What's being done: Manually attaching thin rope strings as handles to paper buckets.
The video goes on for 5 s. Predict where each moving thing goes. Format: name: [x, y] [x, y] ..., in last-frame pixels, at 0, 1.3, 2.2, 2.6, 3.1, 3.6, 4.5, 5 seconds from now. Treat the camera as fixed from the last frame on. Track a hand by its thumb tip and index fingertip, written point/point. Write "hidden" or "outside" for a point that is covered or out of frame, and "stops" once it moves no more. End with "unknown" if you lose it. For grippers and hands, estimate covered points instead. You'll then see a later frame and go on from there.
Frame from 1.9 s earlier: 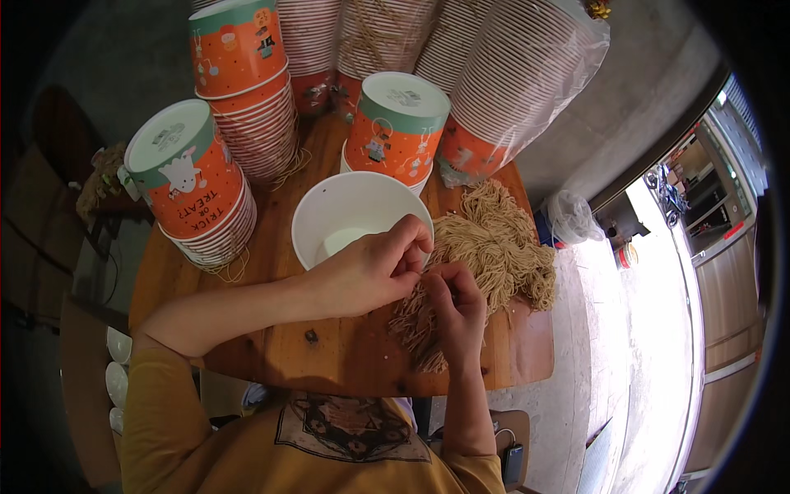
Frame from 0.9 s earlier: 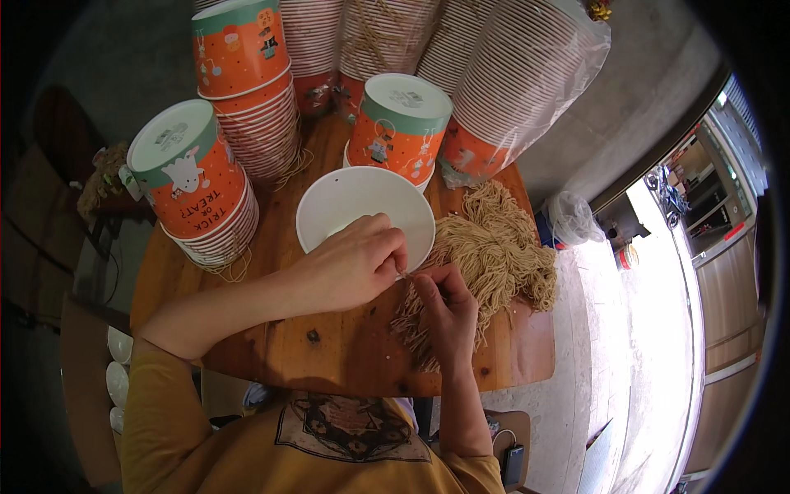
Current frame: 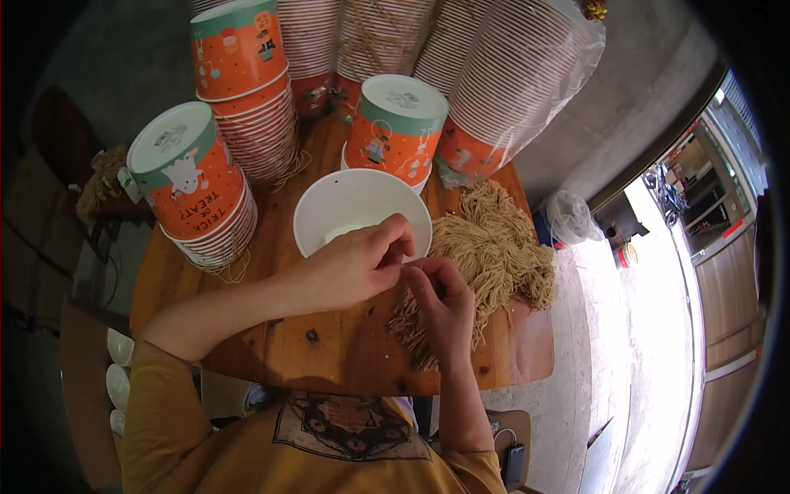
orange paper bucket with white interior: [363, 222] [361, 223] [358, 235] [385, 244] [381, 239] [375, 240] [380, 248] [365, 242]
thin tan rope string: [406, 263] [409, 272] [402, 289] [369, 273] [371, 250] [362, 246] [362, 247] [363, 230]
left hand: [398, 271]/[399, 249] [390, 263]/[392, 257] [374, 298]/[370, 272] [336, 287]/[344, 278] [360, 262]/[354, 254] [331, 271]/[320, 268] [326, 297]/[339, 287] [296, 267]/[309, 259]
right hand: [412, 272]/[409, 268] [424, 287]/[424, 285] [440, 297]/[445, 293] [395, 258]/[398, 252] [382, 245]/[388, 246] [387, 227]/[399, 233] [375, 235]/[387, 237] [413, 207]/[400, 210]

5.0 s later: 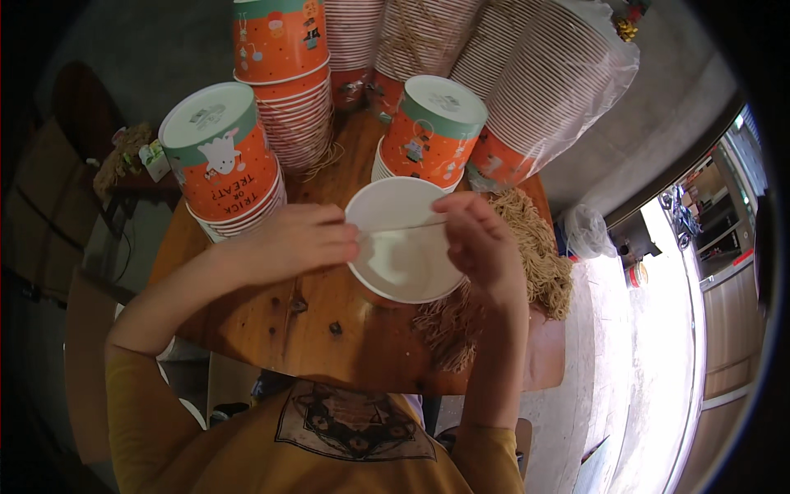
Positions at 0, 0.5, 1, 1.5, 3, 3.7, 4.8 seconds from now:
orange paper bucket with white interior: [405, 240] [376, 253] [378, 253] [378, 253] [390, 246] [389, 251] [392, 252]
thin tan rope string: [405, 227] [423, 233] [424, 234] [429, 247] [422, 213] stops
left hand: [332, 257]/[346, 251] [347, 217]/[361, 208] [447, 316]/[455, 294] [445, 352]/[424, 369] [385, 296]/[393, 279] [391, 300]/[416, 280] [392, 298]/[420, 277]
right hand: [457, 210]/[443, 211] [520, 227]/[511, 221] [533, 232]/[512, 220] [530, 250]/[514, 239] [416, 319]/[431, 321] [423, 298]/[434, 302] [422, 296]/[436, 302]

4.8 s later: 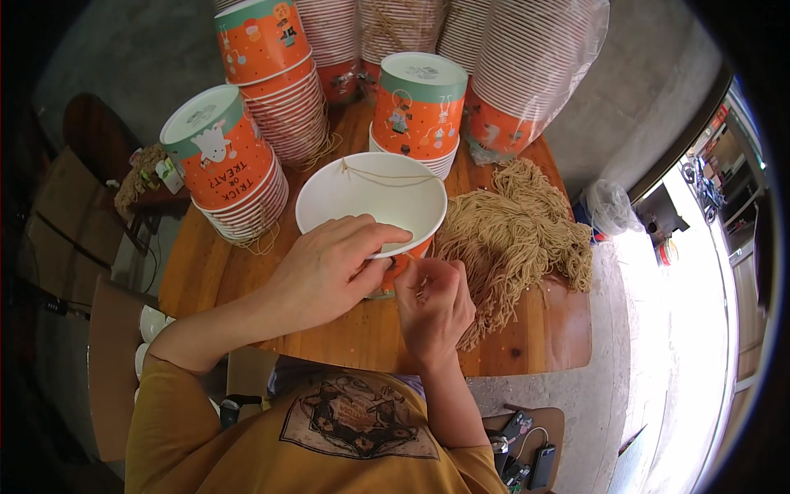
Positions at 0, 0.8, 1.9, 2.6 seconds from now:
thin tan rope string: [404, 178] [404, 190] [390, 189] [408, 209]
left hand: [376, 262]/[402, 237] [402, 264]/[408, 261] [423, 267]/[437, 241] [440, 258]/[442, 257]
right hand: [413, 262]/[425, 265] [415, 277]/[428, 278] [430, 246]/[425, 249] [471, 275]/[476, 263]

